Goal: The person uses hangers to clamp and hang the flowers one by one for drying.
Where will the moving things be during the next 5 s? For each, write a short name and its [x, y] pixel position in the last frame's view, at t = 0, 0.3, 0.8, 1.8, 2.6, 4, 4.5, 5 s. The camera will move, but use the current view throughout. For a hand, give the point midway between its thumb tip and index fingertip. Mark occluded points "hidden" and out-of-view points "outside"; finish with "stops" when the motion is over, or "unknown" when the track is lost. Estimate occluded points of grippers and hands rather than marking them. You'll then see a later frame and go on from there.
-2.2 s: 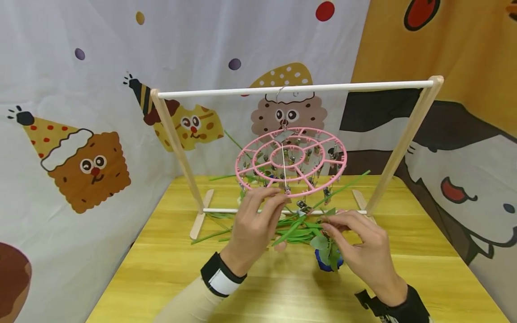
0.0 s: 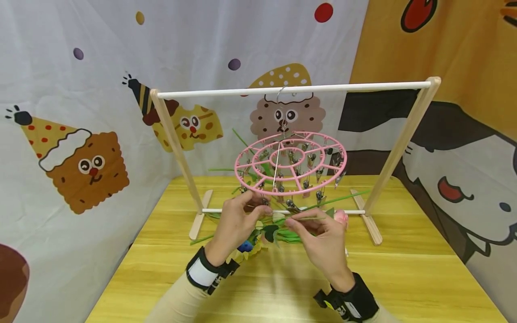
blue rose with stem: [283, 222] [281, 219] [279, 216] [281, 214] [280, 213] [255, 215] [247, 210] [248, 207]
left hand: [273, 206] [272, 205] [274, 206] [275, 206] [274, 205] [251, 192] [241, 186] [237, 183]
right hand: [293, 223] [290, 223] [289, 221] [289, 220] [293, 226] [305, 244] [309, 245] [314, 235]

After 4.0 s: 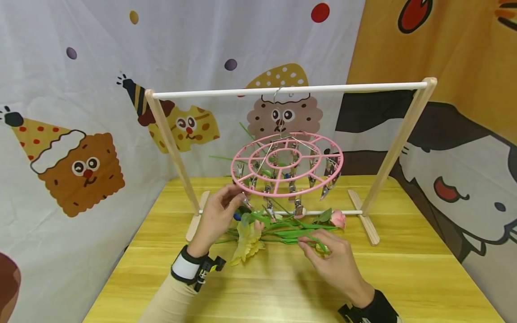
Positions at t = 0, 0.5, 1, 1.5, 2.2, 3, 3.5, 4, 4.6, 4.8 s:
pale blue tulip with stem: hidden hidden hidden hidden hidden [321, 232] [340, 230] [340, 230] [317, 232] [310, 232]
left hand: [248, 193] [238, 187] [234, 184] [231, 198] [256, 233] [275, 245] [273, 245] [282, 238] [289, 236] [290, 235]
right hand: [302, 245] [307, 246] [312, 236] [304, 224] [305, 222] [316, 230] [339, 233] [342, 234] [321, 237] [313, 236]

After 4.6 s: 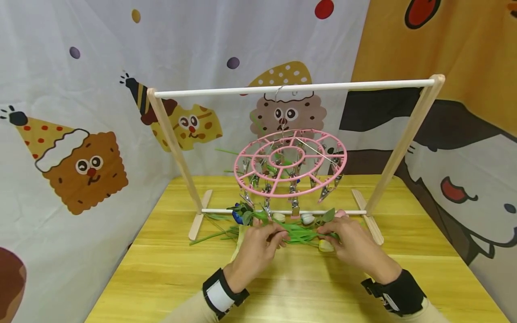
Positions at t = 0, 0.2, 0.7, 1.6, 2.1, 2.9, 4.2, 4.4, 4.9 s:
pale blue tulip with stem: [320, 232] [313, 232] [310, 229] [314, 236] [280, 226] [276, 211] [272, 221] [271, 218] [268, 215]
left hand: [292, 236] [292, 235] [291, 230] [289, 208] [279, 205] [275, 206] [255, 199] [256, 201] [263, 204]
right hand: [323, 238] [316, 237] [316, 235] [314, 217] [300, 217] [305, 215] [307, 222] [296, 223] [289, 221]

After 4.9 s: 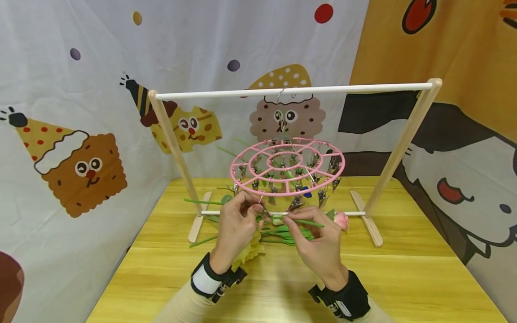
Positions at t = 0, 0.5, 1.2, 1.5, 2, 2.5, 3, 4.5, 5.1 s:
pale blue tulip with stem: [270, 216] [271, 216] [272, 213] [270, 212] [264, 210] [257, 207] [252, 207] [255, 213] [255, 213]
yellow tulip with stem: [287, 240] [287, 240] [287, 240] [287, 240] [287, 240] [287, 240] [287, 240] [299, 236] [318, 233]
left hand: [264, 205] [267, 205] [271, 206] [267, 203] [257, 198] [247, 192] [241, 190] [270, 241] [267, 237]
right hand: [290, 222] [292, 222] [295, 227] [302, 228] [312, 232] [315, 233] [302, 242] [305, 243] [324, 237]

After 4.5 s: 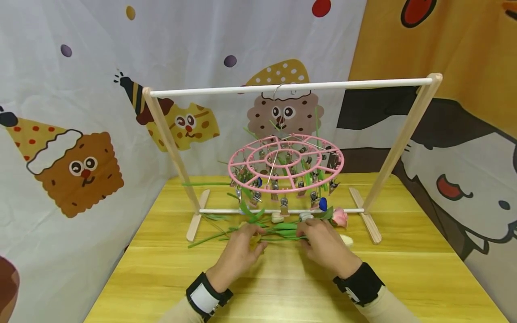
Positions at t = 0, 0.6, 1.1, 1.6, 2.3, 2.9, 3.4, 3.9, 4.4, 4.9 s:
yellow tulip with stem: [296, 236] [315, 232] [315, 233] [314, 232] [309, 233] [296, 236] [295, 232] [307, 226] [316, 232] [309, 228]
left hand: [268, 239] [265, 236] [265, 233] [265, 232] [261, 228] [268, 229] [270, 222] [287, 219] [294, 208] [291, 199]
right hand: [303, 241] [323, 235] [325, 233] [321, 235] [314, 234] [291, 240] [297, 234] [307, 224] [309, 215] [307, 211]

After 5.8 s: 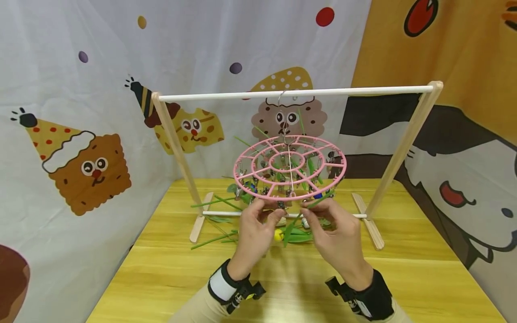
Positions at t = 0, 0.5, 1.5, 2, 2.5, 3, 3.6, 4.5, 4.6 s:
yellow tulip with stem: [292, 224] [291, 224] [287, 221] [285, 219] [283, 220] [284, 218] [279, 214] [259, 216] [257, 216]
left hand: [288, 208] [286, 208] [285, 201] [284, 201] [284, 203] [284, 203] [278, 205] [259, 196] [256, 195]
right hand: [307, 212] [308, 212] [307, 212] [304, 212] [303, 210] [305, 213] [307, 219] [315, 229] [315, 230]

